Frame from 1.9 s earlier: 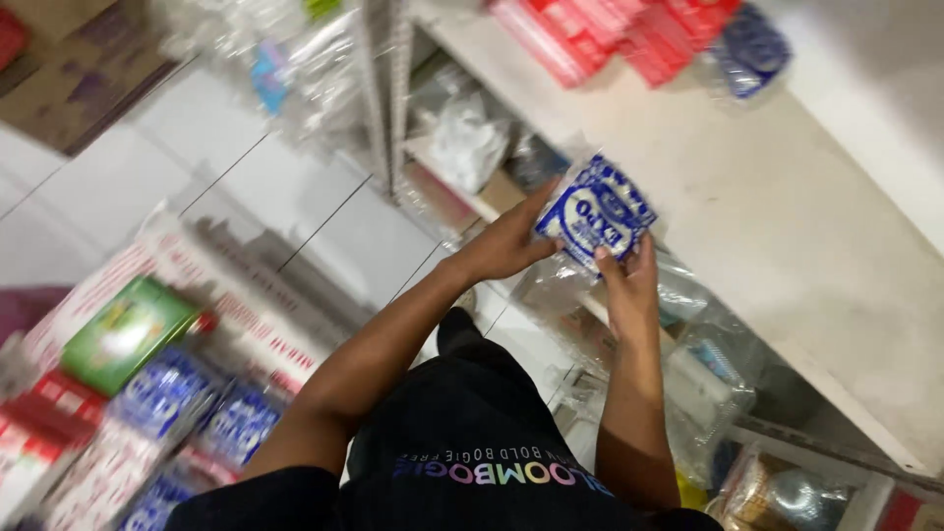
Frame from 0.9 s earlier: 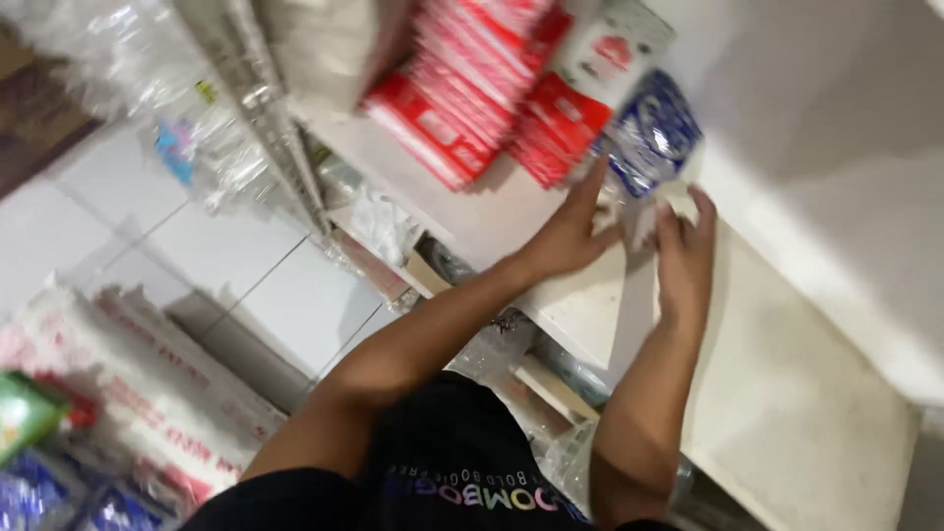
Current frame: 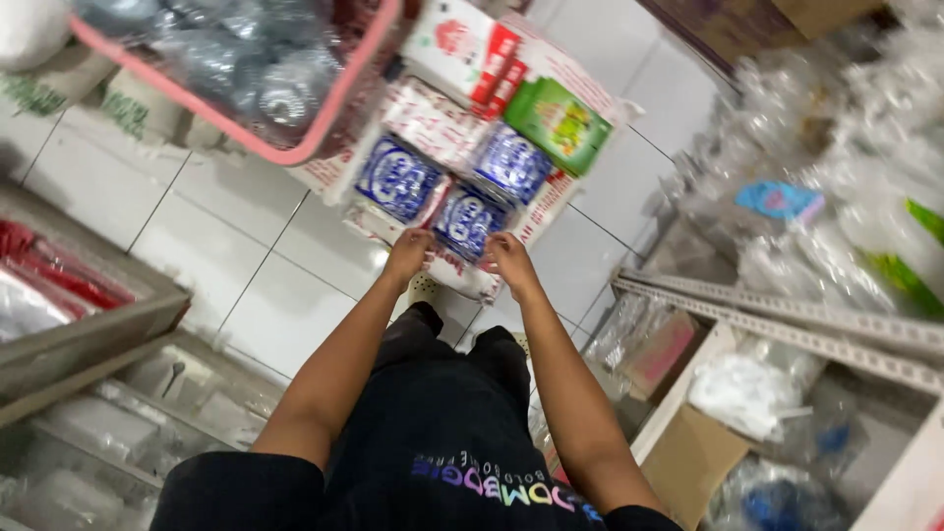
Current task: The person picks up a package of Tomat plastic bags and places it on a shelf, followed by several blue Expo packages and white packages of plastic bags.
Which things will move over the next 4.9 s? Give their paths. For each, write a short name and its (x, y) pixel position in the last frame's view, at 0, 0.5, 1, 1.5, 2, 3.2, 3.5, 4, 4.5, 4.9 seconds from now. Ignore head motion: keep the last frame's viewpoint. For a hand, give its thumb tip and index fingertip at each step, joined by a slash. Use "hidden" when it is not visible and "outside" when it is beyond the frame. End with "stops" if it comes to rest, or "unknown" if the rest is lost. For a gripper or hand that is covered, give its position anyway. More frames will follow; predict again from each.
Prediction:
blue Expo plastic bag package: (398, 178) (385, 172) (545, 313) outside outside hidden hidden hidden hidden outside
blue Expo plastic bag package: hidden hidden (410, 194) (410, 194) (410, 194) (410, 194) (410, 194) (411, 204) (588, 340) outside
left hand: (428, 240)/(430, 240) (399, 207)/(392, 221) (513, 318)/(520, 299) outside outside (474, 329)/(468, 323) (403, 233)/(392, 232) (417, 239)/(407, 236) (555, 345)/(556, 307) (775, 516)/(797, 476)
right hand: (490, 242)/(488, 238) (414, 199)/(429, 182) (554, 326)/(549, 316) outside outside (537, 349)/(529, 348) (442, 226)/(455, 201) (423, 226)/(436, 216) (575, 353)/(575, 333) outside/(769, 522)

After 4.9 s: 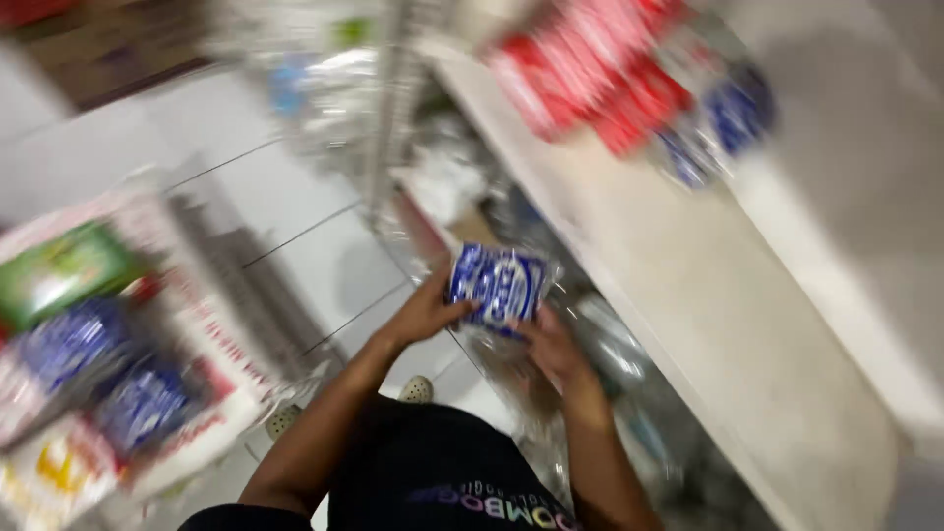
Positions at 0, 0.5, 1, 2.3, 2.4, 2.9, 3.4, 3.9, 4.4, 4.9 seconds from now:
blue Expo plastic bag package: (497, 288) (797, 75) (813, 66) hidden hidden hidden hidden (771, 71) stops
blue Expo plastic bag package: (74, 342) (74, 342) (74, 342) (74, 342) (74, 342) (155, 333) (226, 376) (575, 249) (686, 132) (693, 129)
left hand: (472, 307)/(466, 263) (741, 102)/(726, 103) (790, 85)/(809, 22) (301, 424)/(295, 421) (278, 428)/(278, 424) (231, 431)/(237, 425) (271, 379)/(270, 368) (556, 285)/(554, 214) (643, 148)/(651, 126) (515, 221)/(515, 192)
right hand: (512, 320)/(510, 298) (812, 101)/(845, 92) (814, 93)/(825, 85) (383, 375)/(386, 376) (350, 371)/(355, 372) (231, 316)/(248, 316) (305, 397)/(304, 401) (574, 289)/(620, 269) (656, 171)/(694, 168) (675, 215)/(720, 208)

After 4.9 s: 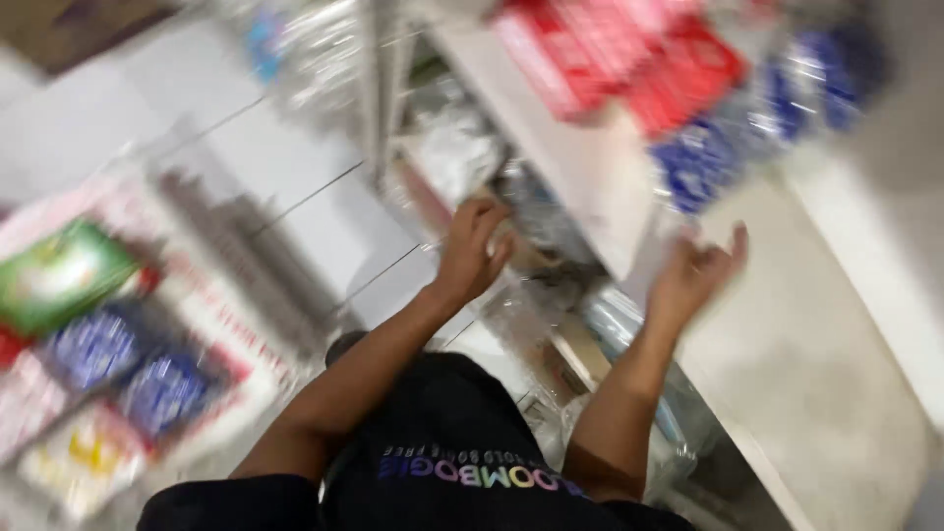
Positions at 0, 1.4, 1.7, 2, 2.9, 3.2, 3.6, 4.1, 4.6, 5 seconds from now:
blue Expo plastic bag package: (97, 347) (286, 320) (434, 302) (700, 196) (757, 125) stops
blue Expo plastic bag package: (164, 394) (164, 394) (164, 394) (164, 394) (164, 394) (164, 394) (164, 394) (219, 373) (359, 296) (736, 170)
left hand: (508, 238)/(509, 208) (282, 327)/(281, 317) (423, 295)/(415, 260) (659, 230)/(675, 144) (512, 273)/(512, 258) (369, 341)/(365, 336) (276, 390)/(282, 394) (273, 403)/(282, 405) (376, 291)/(360, 260) (682, 178)/(682, 118)
right hand: (684, 237)/(734, 232) (320, 350)/(332, 343) (440, 337)/(470, 293) (672, 242)/(734, 217) (563, 291)/(548, 286) (424, 323)/(419, 325) (295, 344)/(307, 340) (272, 370)/(276, 351) (412, 315)/(415, 296) (707, 231)/(741, 212)

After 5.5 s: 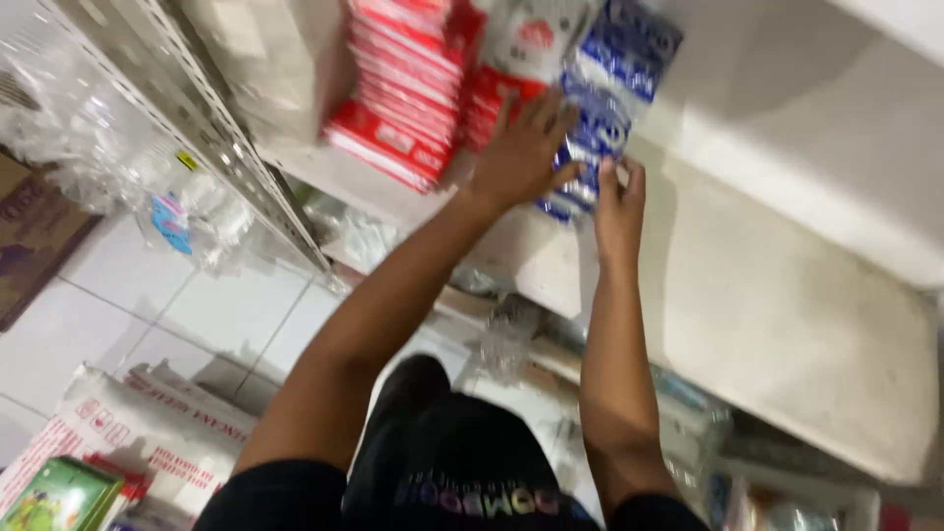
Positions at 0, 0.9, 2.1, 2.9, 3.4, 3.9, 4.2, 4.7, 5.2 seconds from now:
blue Expo plastic bag package: (590, 130) hidden (559, 110) hidden hidden hidden hidden hidden hidden
blue Expo plastic bag package: outside outside (338, 406) (576, 54) (609, 38) stops
blue Expo plastic bag package: outside outside outside outside outside outside outside (136, 476) (233, 482)
left hand: (582, 169)/(572, 104) (261, 499)/(250, 496) (301, 460)/(306, 424) (533, 77)/(510, 32) (379, 320)/(380, 318) (258, 482)/(257, 484) (251, 504)/(249, 503) (262, 524)/(259, 519) (250, 476)/(266, 472)
right hand: (608, 159)/(613, 153) (283, 446)/(289, 446) (358, 412)/(369, 393) (594, 85)/(603, 92) (462, 321)/(453, 319) (289, 420)/(295, 422) (214, 444)/(233, 416) (218, 447)/(226, 444) (291, 454)/(292, 439)

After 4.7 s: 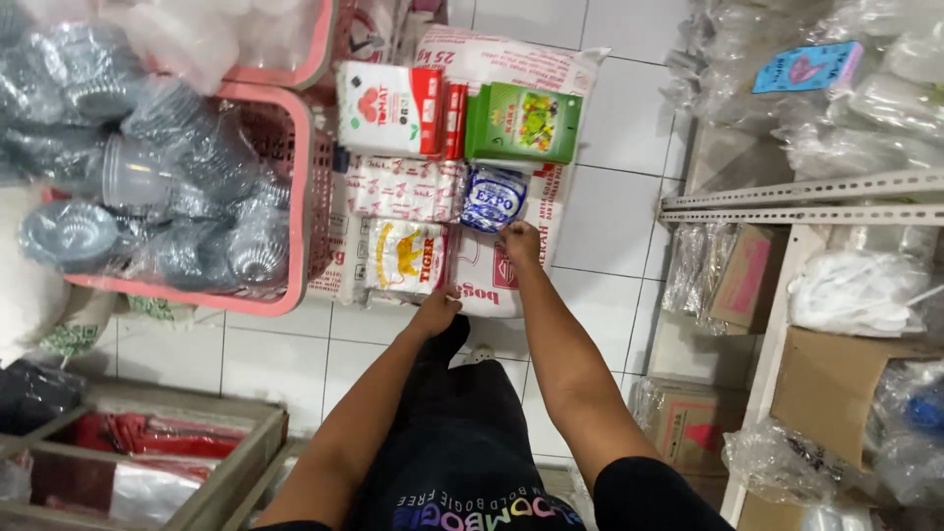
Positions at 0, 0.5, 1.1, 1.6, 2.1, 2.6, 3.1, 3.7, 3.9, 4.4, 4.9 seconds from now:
blue Expo plastic bag package: (493, 201) (518, 288) outside outside outside stops
blue Expo plastic bag package: hidden (489, 196) (489, 196) (489, 196) (489, 196) (489, 196) (489, 196) (501, 180) (497, 176) (517, 294) (703, 442)
left hand: (460, 301)/(457, 291) (498, 275)/(497, 279) outside outside outside (732, 404)/(734, 390) (475, 318)/(473, 310) (431, 304)/(432, 299) (415, 322)/(420, 315) (484, 294)/(484, 301) (658, 410)/(677, 374)
right hand: (500, 224)/(502, 228) (531, 302)/(535, 289) outside outside outside (779, 486)/(769, 472) (548, 328)/(544, 326) (516, 211)/(526, 207) (526, 215)/(528, 218) (534, 308)/(529, 315) (659, 447)/(650, 429)

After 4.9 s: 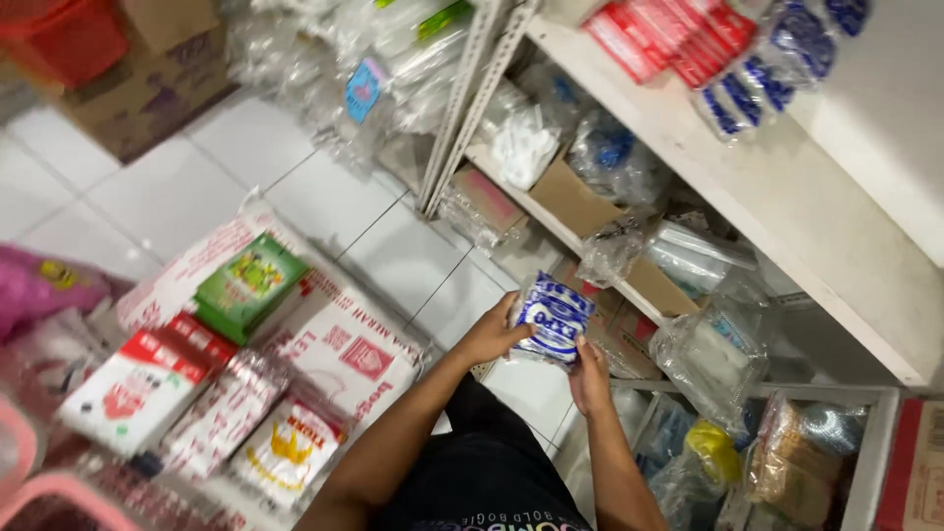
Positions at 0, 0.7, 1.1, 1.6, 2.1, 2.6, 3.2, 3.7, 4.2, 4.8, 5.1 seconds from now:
blue Expo plastic bag package: (553, 317) (619, 263) (689, 211) (739, 83) (731, 24) (779, 38) stops
white plastic bag package with red print: (224, 413) (224, 413) (224, 413) (224, 413) (224, 413) (224, 413) (224, 413) (224, 413) (224, 413) (256, 362) (426, 314)
left hand: (534, 327)/(526, 293) (635, 265)/(620, 219) (730, 210)/(733, 151) (812, 82)/outside outside (661, 156)/(664, 130) (408, 381)/(405, 377) (295, 378)/(302, 376) (285, 382)/(302, 382) (279, 372)/(292, 376) (410, 331)/(417, 339)
right hand: (581, 339)/(565, 336) (660, 286)/(649, 286) (756, 227)/(751, 238) (857, 85)/(873, 77) outside (779, 178)/(765, 194) (481, 298)/(480, 306) (315, 367)/(319, 370) (380, 356)/(382, 363) (432, 344)/(430, 347) (467, 314)/(453, 317)

